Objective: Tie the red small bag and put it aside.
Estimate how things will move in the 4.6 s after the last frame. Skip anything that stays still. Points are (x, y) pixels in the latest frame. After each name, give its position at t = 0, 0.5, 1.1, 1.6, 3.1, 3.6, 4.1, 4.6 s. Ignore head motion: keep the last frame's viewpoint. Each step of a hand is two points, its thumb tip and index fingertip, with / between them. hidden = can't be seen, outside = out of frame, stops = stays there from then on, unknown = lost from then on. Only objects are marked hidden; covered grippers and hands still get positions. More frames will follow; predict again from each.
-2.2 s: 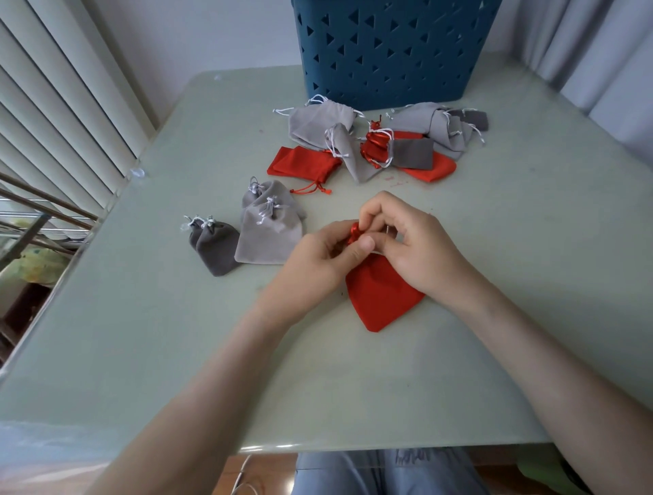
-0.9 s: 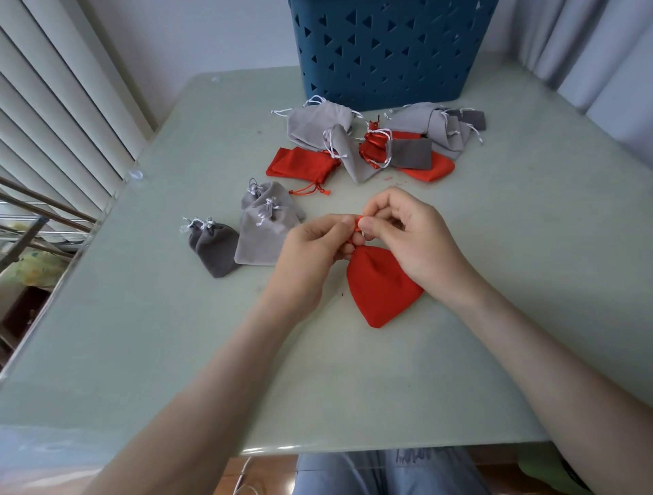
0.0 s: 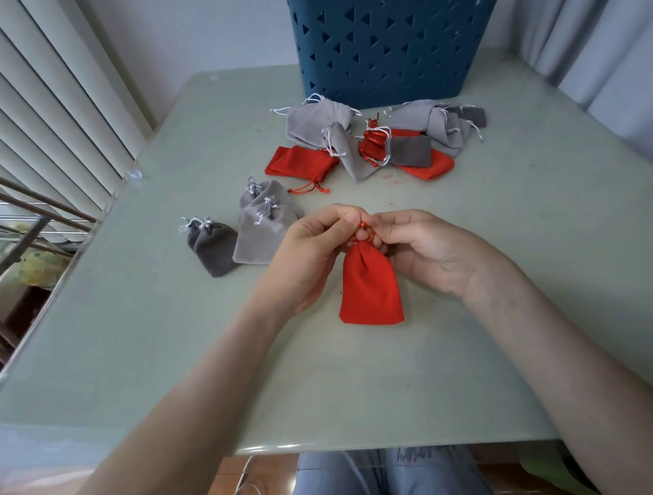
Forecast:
red drawstring pouch: (370, 286) (361, 271) (344, 270) (349, 266) (365, 261) (366, 277) (366, 288) (391, 285)
left hand: (362, 216)/(373, 226) (352, 221)/(359, 222) (337, 221)/(336, 225) (350, 218)/(350, 214) (338, 198)/(355, 214) (331, 197)/(355, 182) (349, 211)/(341, 172) (356, 217)/(366, 198)
right hand: (360, 227)/(358, 239) (363, 215)/(360, 223) (361, 216)/(349, 220) (359, 216)/(356, 216) (367, 209)/(364, 208) (355, 220)/(344, 208) (349, 229)/(346, 231) (353, 230)/(356, 240)

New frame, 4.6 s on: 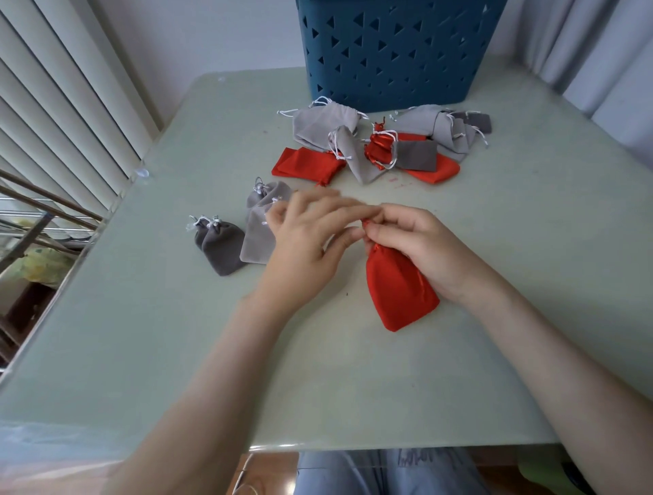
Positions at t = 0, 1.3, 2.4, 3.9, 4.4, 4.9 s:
red drawstring pouch: (398, 287) (392, 289) (357, 281) (358, 285) (363, 298) (356, 286)
left hand: (365, 219)/(375, 201) (378, 239)/(372, 248) (359, 217)/(374, 227) (356, 223)/(364, 229) (379, 233)/(375, 237) (356, 221)/(362, 238)
right hand: (361, 232)/(364, 242) (365, 226)/(369, 227) (370, 235)/(368, 248) (363, 230)/(363, 207) (369, 233)/(365, 225) (366, 226)/(366, 225)

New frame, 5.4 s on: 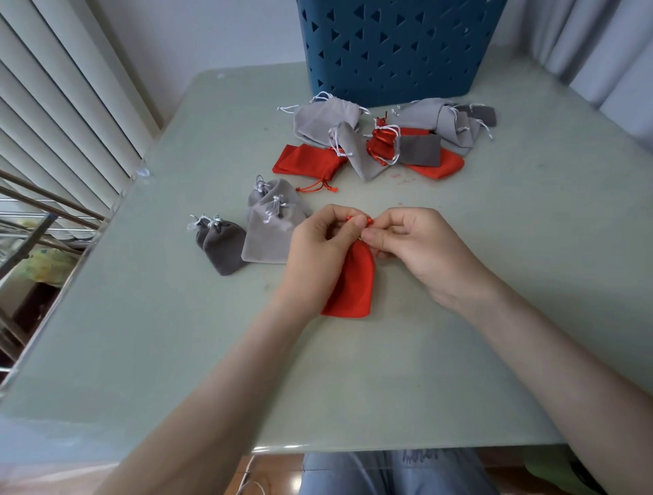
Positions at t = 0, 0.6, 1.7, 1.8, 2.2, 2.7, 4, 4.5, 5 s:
red drawstring pouch: (353, 282) (372, 281) (373, 281) (366, 284) (358, 280) (364, 254) (363, 216) stops
red drawstring pouch: (312, 160) (312, 160) (312, 160) (312, 160) (312, 160) (312, 160) (309, 157) (310, 143) (335, 161)
left hand: (361, 220)/(366, 221) (373, 226)/(378, 228) (357, 239)/(352, 241) (361, 231)/(357, 231) (363, 221)/(360, 223) (350, 208)/(343, 221) (289, 178)/(296, 174) (299, 161)/(298, 177) (278, 142)/(327, 189)
right hand: (360, 235)/(363, 239) (379, 234)/(378, 243) (367, 236)/(365, 244) (375, 221)/(366, 229) (375, 223)/(362, 216) (373, 209)/(373, 217) (322, 181)/(328, 158) (343, 140)/(332, 132) (393, 156)/(375, 152)

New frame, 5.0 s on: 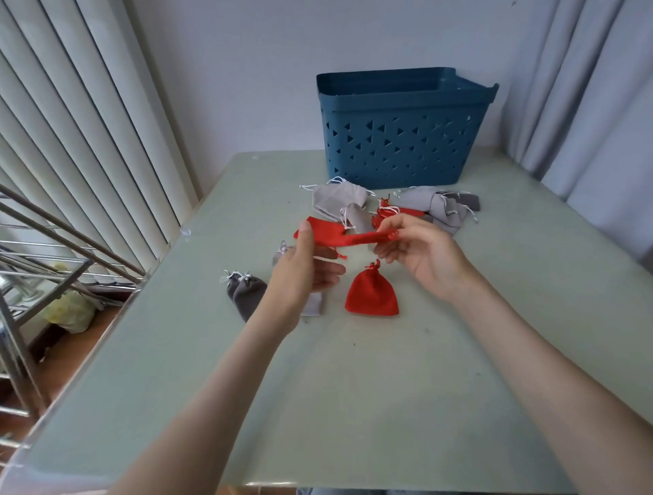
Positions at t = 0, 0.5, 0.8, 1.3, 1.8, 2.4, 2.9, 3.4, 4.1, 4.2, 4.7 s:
red drawstring pouch: (349, 238) (376, 302) (378, 302) (384, 357) (412, 344) (395, 327) (400, 324) (393, 327) (384, 322) (383, 321) (380, 316)
left hand: (306, 221)/(341, 257) (357, 266)/(371, 273) (331, 249)/(362, 273) (390, 302)/(381, 306) (384, 284)/(391, 315) (370, 272)/(371, 289) (369, 290)/(369, 292) (371, 275)/(366, 274) stops
right hand: (393, 235)/(379, 232) (391, 274)/(381, 268) (404, 266)/(399, 271) (387, 288)/(385, 284) (382, 261)/(374, 252) (366, 298)/(374, 271) (373, 295)/(376, 294) (376, 276)/(363, 274) (384, 270)/(387, 271) (391, 256)/(390, 262) (377, 281)/(365, 271)

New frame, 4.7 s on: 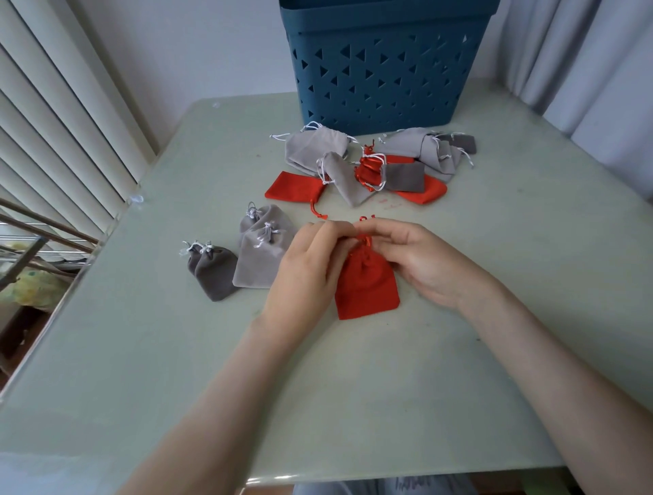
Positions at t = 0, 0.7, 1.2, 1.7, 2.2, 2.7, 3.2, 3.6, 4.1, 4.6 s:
red drawstring pouch: (365, 284) (398, 265) (350, 295) (345, 308) (356, 299) (367, 310) (355, 276) (355, 289) (355, 298) (362, 301)
left hand: (346, 235)/(348, 232) (339, 233)/(345, 248) (332, 220)/(344, 242) (353, 227)/(351, 252) (358, 233)/(354, 259) (373, 257)/(355, 272) (355, 225)/(371, 234) (346, 228)/(373, 223) (347, 239)/(364, 247) (358, 243)/(372, 254)
right hand: (361, 243)/(345, 232) (408, 197)/(401, 201) (354, 252)/(358, 254) (348, 260)/(351, 271) (355, 243)/(364, 242) (364, 227)/(362, 240) (363, 232)/(373, 256) (363, 241)/(367, 262) (358, 247)/(353, 250) (357, 246)/(353, 235)

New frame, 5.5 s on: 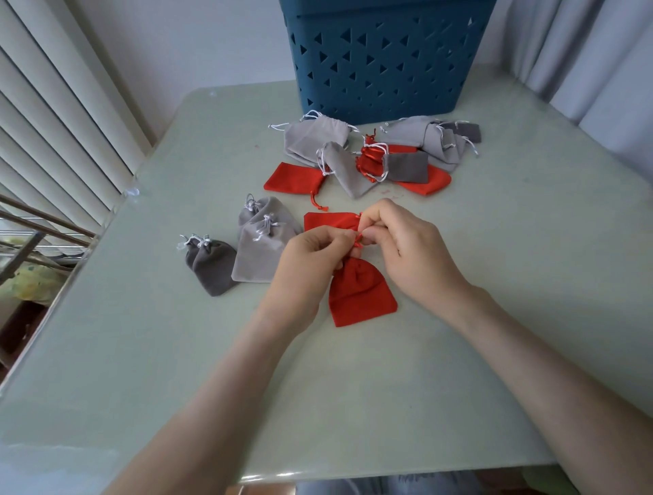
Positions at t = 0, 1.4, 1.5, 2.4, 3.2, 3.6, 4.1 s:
red drawstring pouch: (360, 293) (367, 290) (374, 290) (374, 292) (373, 301) (372, 291) (377, 281)
left hand: (351, 233)/(359, 246) (354, 226)/(369, 229) (357, 225)/(372, 227) (357, 232)/(362, 243) (348, 251)/(346, 247) (353, 235)/(349, 234) (351, 226)/(349, 225)
right hand: (370, 225)/(365, 229) (355, 242)/(350, 248) (356, 240)/(356, 251) (356, 255)/(356, 254) (362, 252)/(355, 245) (362, 242)/(350, 231) (357, 230)/(350, 226)

